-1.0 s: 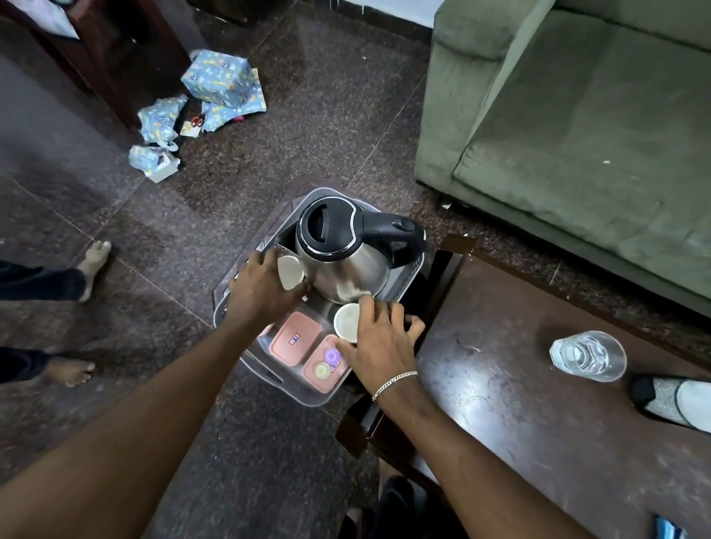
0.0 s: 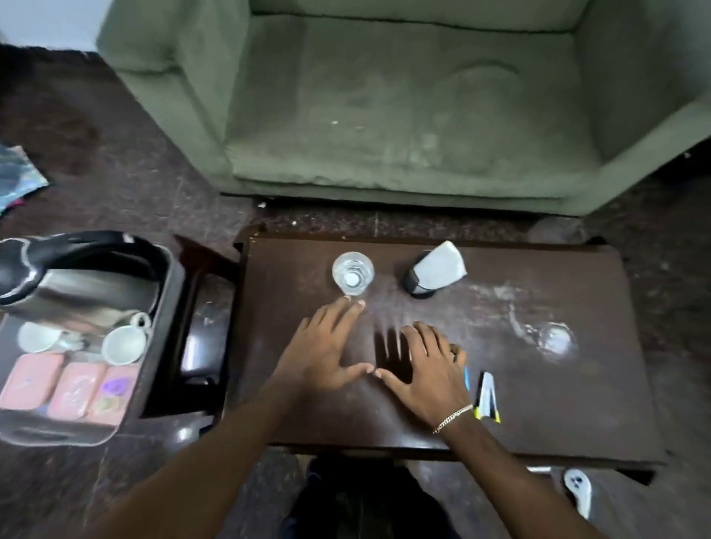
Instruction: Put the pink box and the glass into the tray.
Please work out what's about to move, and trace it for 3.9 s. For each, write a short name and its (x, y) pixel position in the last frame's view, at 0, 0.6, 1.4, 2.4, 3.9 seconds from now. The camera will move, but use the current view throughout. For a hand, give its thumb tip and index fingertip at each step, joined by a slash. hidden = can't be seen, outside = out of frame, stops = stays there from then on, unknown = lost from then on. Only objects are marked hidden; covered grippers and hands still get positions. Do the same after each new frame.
blue stapler: (467, 379) (462, 375) (438, 365) (188, 339) (37, 374)
white and yellow stapler: (487, 398) (497, 391) (476, 374) (209, 329) (7, 386)
left hand: (371, 366)/(356, 302) (477, 387)/(459, 363) (443, 372)/(431, 363) (187, 345)/(171, 338) (34, 386)/(10, 386)
right hand: (377, 372)/(404, 333) (478, 400)/(498, 376) (470, 392)/(481, 382) (237, 340)/(244, 326) (37, 395)/(60, 357)

